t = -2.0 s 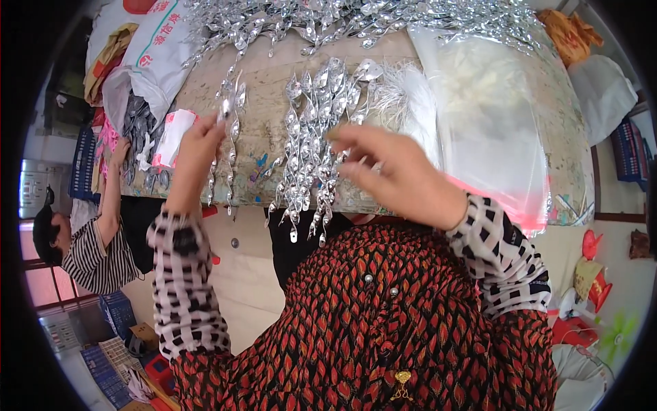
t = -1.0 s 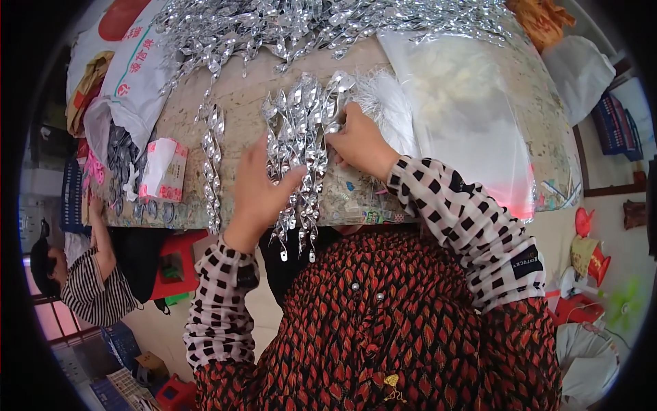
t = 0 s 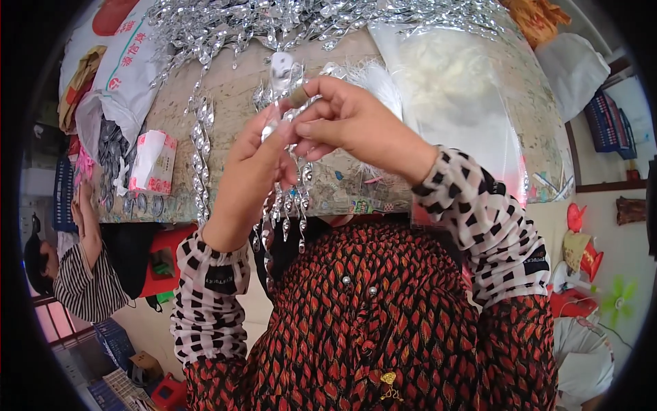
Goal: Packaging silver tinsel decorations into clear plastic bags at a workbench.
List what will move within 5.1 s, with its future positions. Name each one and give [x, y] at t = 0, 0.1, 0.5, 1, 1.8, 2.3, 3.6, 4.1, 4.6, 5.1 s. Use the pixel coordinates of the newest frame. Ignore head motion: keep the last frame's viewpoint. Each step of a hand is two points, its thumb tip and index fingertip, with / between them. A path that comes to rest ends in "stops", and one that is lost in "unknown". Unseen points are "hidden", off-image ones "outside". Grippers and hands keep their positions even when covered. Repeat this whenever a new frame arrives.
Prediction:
twisted silver tinsel strand: [271, 154] [265, 168] [273, 204] [299, 202] [287, 220] [305, 217] [315, 215] [312, 220] [325, 198] [325, 194]
thin white string: hidden hidden hidden [336, 151] [337, 179] [327, 154] [335, 165] [337, 166] [334, 170] [339, 167]
left hand: [284, 126]/[292, 111] [279, 139]/[286, 124] [297, 167]/[298, 163] [332, 156]/[330, 155] [321, 189]/[317, 191] [314, 175]/[334, 178] [323, 186]/[329, 169] [314, 185]/[323, 165] [329, 193]/[330, 172] [330, 197]/[331, 169]
right hand: [307, 126]/[300, 110] [334, 130]/[329, 120] [349, 150]/[349, 143] [345, 152]/[348, 144] [350, 173]/[348, 168] [345, 173]/[343, 168] [355, 174]/[354, 170] [360, 175]/[359, 172] [353, 177]/[354, 170] [350, 176]/[355, 148]

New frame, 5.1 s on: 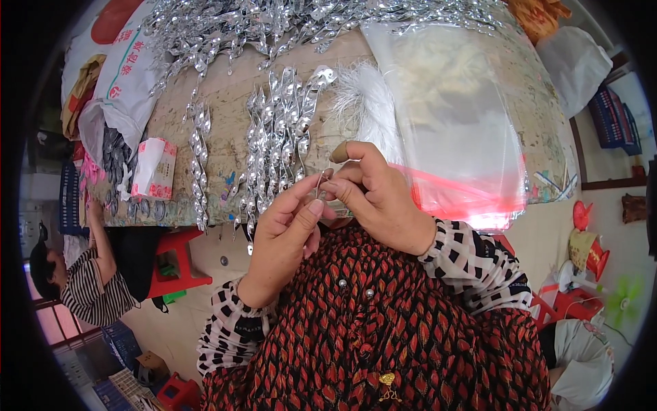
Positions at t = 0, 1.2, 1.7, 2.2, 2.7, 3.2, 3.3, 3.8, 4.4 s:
twisted silver tinsel strand: [313, 200] [304, 205] [299, 204] [299, 202] [303, 204] [300, 213] [301, 212] [293, 240] [286, 274]
thin white string: [326, 173] [318, 186] [328, 161] [332, 162] [327, 184] [321, 208] [321, 207] [328, 210] [336, 213]
left hand: [317, 204]/[320, 175] [301, 217]/[308, 189] [298, 215]/[303, 188] [296, 212]/[303, 183] [293, 218]/[306, 186] [289, 226]/[303, 200] [289, 227]/[304, 202] [310, 239]/[315, 217] [315, 228]/[321, 229]
right hand: [337, 182]/[342, 154] [319, 180]/[316, 177] [352, 125]/[346, 135] [361, 136]/[361, 134] [312, 163]/[277, 163] [327, 208]/[314, 190] [332, 208]/[324, 198] [320, 241]/[318, 239] [362, 193]/[354, 207]

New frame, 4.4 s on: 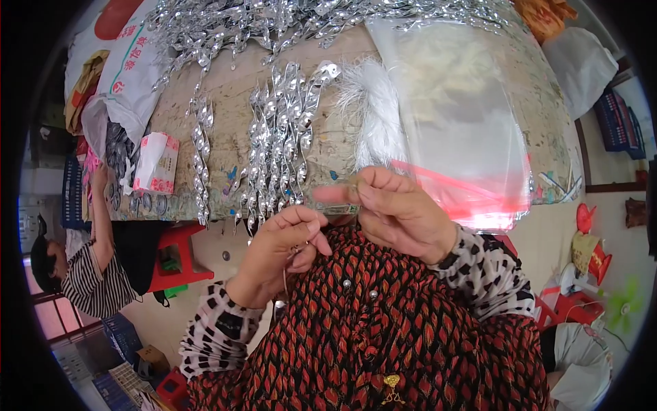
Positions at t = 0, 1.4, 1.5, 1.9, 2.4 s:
thin white string: [337, 209] [350, 204] [352, 208] [353, 225] [341, 226]
left hand: [315, 224]/[322, 225] [322, 222]/[324, 223] [323, 222]/[326, 223] [327, 227]/[331, 226] [333, 235]/[337, 232]
right hand: [363, 189]/[355, 203] [393, 156]/[384, 164] [392, 154]/[382, 159] [369, 186]/[360, 174] [356, 204]/[347, 190]

